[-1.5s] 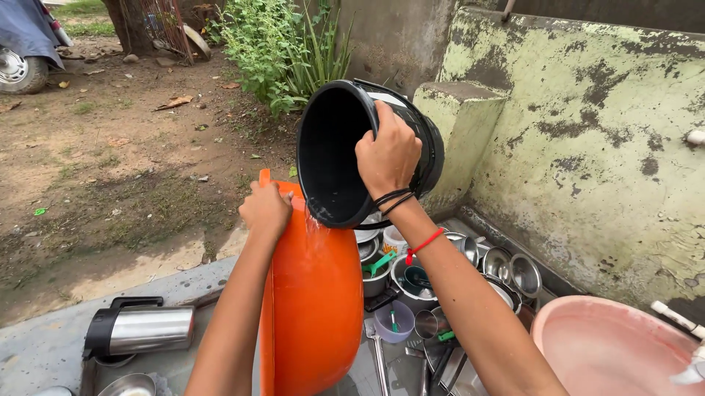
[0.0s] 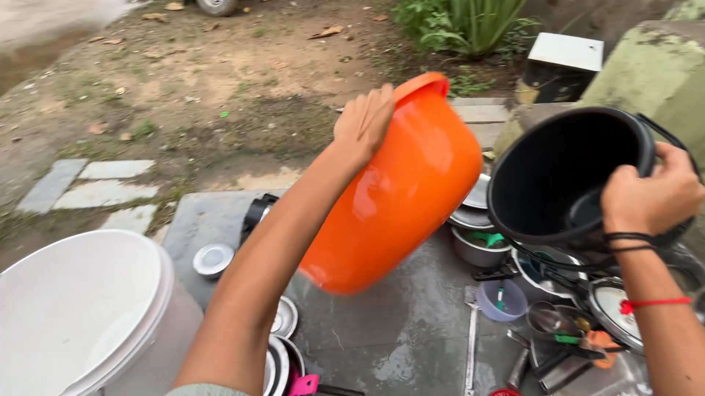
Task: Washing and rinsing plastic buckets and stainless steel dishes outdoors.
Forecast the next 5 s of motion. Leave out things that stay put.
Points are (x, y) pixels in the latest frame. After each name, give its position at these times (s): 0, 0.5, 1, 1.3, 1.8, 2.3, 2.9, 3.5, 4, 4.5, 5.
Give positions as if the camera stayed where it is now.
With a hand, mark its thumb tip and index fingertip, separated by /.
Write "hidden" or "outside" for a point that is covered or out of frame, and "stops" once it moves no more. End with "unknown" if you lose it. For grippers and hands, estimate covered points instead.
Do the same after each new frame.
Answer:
orange plastic basin: (391, 187) (260, 111) (215, 114) (332, 135) (406, 188) (398, 190) stops
black plastic bucket: (589, 181) (418, 156) (380, 161) (428, 266) (435, 321) (414, 345) (437, 345) (431, 336) (442, 348) (449, 340) (484, 360)
steel flask with black top: (258, 217) (258, 217) (258, 217) (258, 217) (258, 217) (258, 217) (258, 217) (258, 217) (272, 214) (283, 246) (343, 320)
small round steel lid: (213, 260) (213, 260) (213, 260) (213, 260) (213, 260) (213, 260) (203, 251) (298, 303) (328, 375) stops
left hand: (380, 105)/(381, 100) (221, 46)/(222, 19) (176, 44)/(177, 23) (317, 79)/(329, 56) (404, 204)/(423, 203) (388, 265)/(394, 244) (227, 266)/(189, 248) (304, 296)/(282, 261) (263, 213)/(246, 216) (271, 254)/(257, 260) (323, 326)/(308, 327)
right hand: (640, 183)/(649, 152) (417, 147)/(420, 120) (410, 156)/(418, 136) (466, 270)/(487, 261) (472, 342)/(492, 329) (460, 359)/(470, 335) (483, 351)/(488, 336) (474, 342)/(479, 331) (506, 328)/(505, 315) (501, 357)/(493, 353) (537, 386)/(538, 380)

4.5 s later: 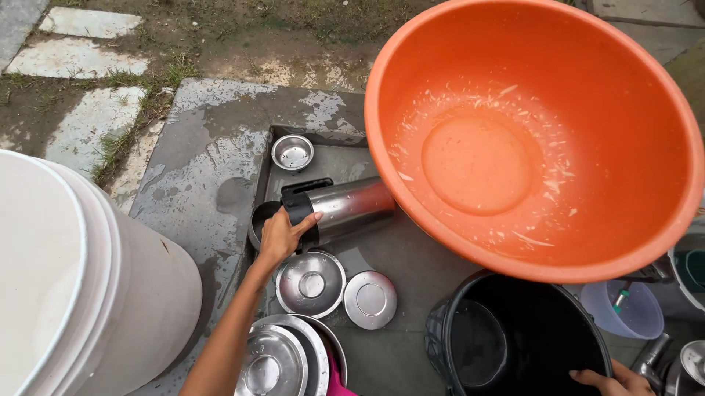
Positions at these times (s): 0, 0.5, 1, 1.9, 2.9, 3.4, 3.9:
orange plastic basin: (529, 141) (529, 141) (529, 141) (516, 152) (479, 153) stops
black plastic bucket: (520, 339) (542, 352) (543, 376) (559, 357) (559, 357) outside outside
steel flask with black top: (339, 210) (410, 317) (399, 314) stops
small steel bowl: (292, 153) (292, 153) (292, 153) (292, 151) (362, 239) (357, 258) (357, 258)
left hand: (321, 215)/(299, 215) (384, 321)/(359, 308) (401, 214)/(371, 207) (302, 183)/(299, 161) (369, 265)/(374, 255) (561, 352)/(523, 319) outside
right hand: (587, 376)/(577, 370) (604, 395)/(606, 388) outside (463, 273)/(452, 245) (560, 315)/(594, 288) outside outside

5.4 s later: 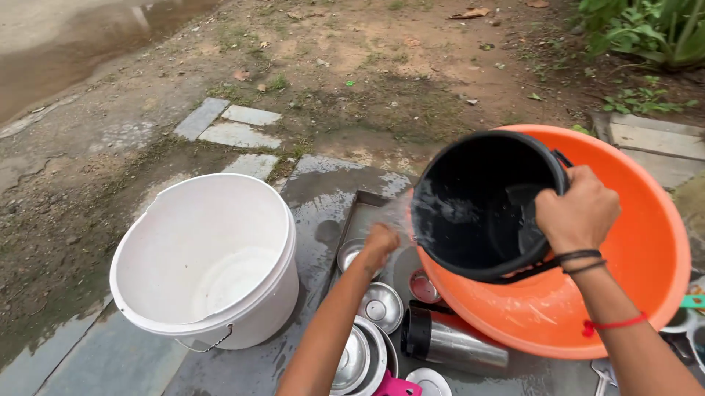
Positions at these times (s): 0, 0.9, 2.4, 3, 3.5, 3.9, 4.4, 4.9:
orange plastic basin: (584, 275) (584, 275) (493, 234) (402, 170) (351, 161) (360, 174) stops
black plastic bucket: (490, 206) (447, 108) (594, 225) (597, 224) (609, 258) (631, 280) outside outside
white plastic bucket: (207, 262) (207, 262) (207, 262) (207, 262) (207, 262) (212, 267) (208, 260) (602, 256)
left hand: (391, 231)/(391, 229) (343, 172)/(330, 174) (427, 228)/(419, 226) (336, 206)/(325, 205) (323, 213)/(311, 228) (340, 258)/(312, 214) (306, 267)/(274, 253) (661, 304)/(627, 235)
right hand: (556, 192)/(562, 184) (509, 103)/(512, 98) (653, 239)/(676, 237) (681, 244)/(665, 254) (656, 264)/(672, 270) (685, 266)/(683, 272) outside outside

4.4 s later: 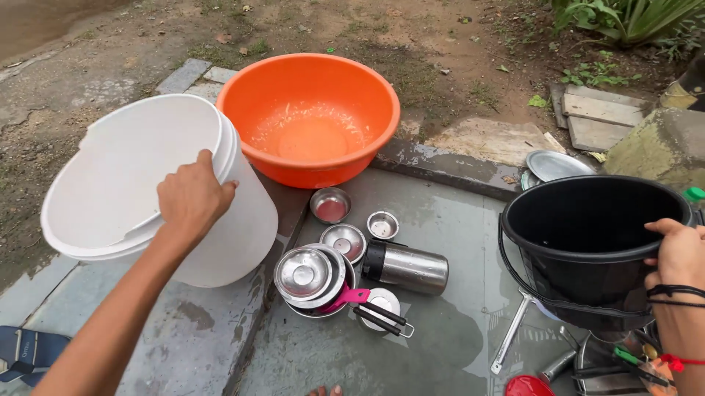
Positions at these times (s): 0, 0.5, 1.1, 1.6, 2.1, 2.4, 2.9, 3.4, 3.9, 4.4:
black plastic bucket: (595, 247) (701, 303) outside outside outside outside outside outside outside outside
white plastic bucket: (154, 187) (454, 162) (507, 216) (497, 232) (497, 232) (497, 232) (489, 226) (494, 226) (497, 234) (505, 251)
left hand: (235, 185)/(207, 172) (484, 192)/(469, 145) (508, 280)/(508, 267) (499, 202)/(495, 201) (515, 227)/(511, 227) (508, 236)/(507, 229) (478, 261)/(488, 257) (494, 261)/(494, 264) (499, 287)/(497, 274) (503, 313)/(504, 302)
right hand: (652, 227)/(666, 237) outside outside outside (678, 202)/(687, 202) outside outside outside outside outside

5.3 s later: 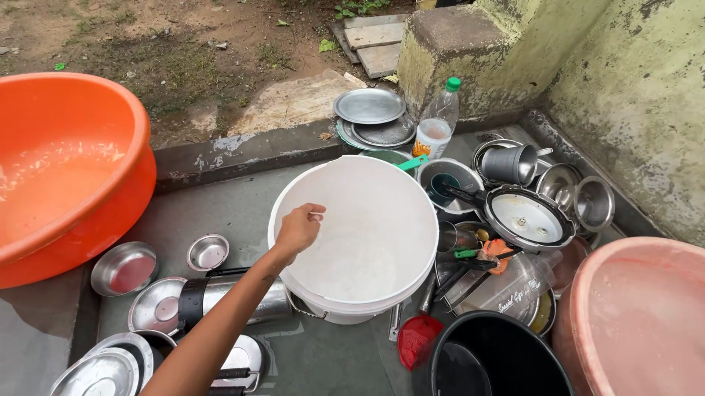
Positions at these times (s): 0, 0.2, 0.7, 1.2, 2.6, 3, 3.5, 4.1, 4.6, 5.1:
white plastic bucket: (354, 236) (354, 236) (354, 236) (369, 234) (355, 238) (354, 238) (363, 263) (359, 262) (360, 242) (348, 240)
left hand: (317, 221)/(322, 212) (344, 232)/(348, 227) (330, 231)/(335, 222) (290, 232)/(288, 211) (303, 215)/(315, 183) (314, 212)/(327, 180) (332, 226)/(344, 193) (315, 215)/(328, 182) (304, 196)/(310, 168) (291, 233)/(255, 191)

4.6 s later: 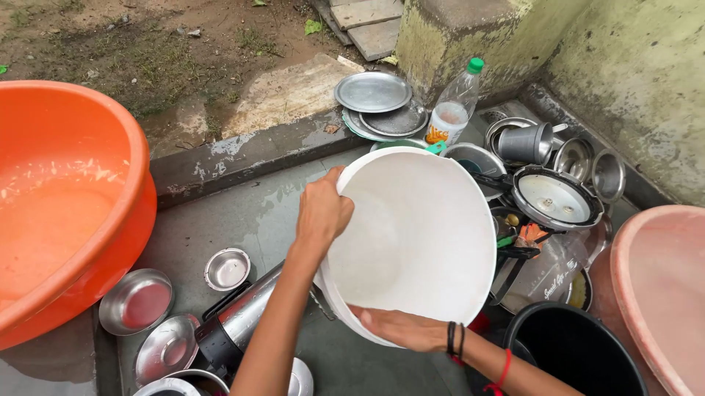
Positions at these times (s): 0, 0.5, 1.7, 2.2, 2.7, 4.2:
white plastic bucket: (408, 244) (396, 243) (391, 227) (406, 236) (397, 238) (381, 239)
left hand: (340, 199)/(341, 166) (330, 241)/(283, 196) (363, 198)/(366, 152) (367, 208)/(379, 156) (377, 209)/(389, 162) (348, 218)/(358, 167)
right hand: (360, 307)/(347, 299) (333, 318)/(323, 289) (341, 273)/(334, 267) (403, 215)/(395, 191) (365, 276)/(347, 270) (325, 311)/(320, 284)

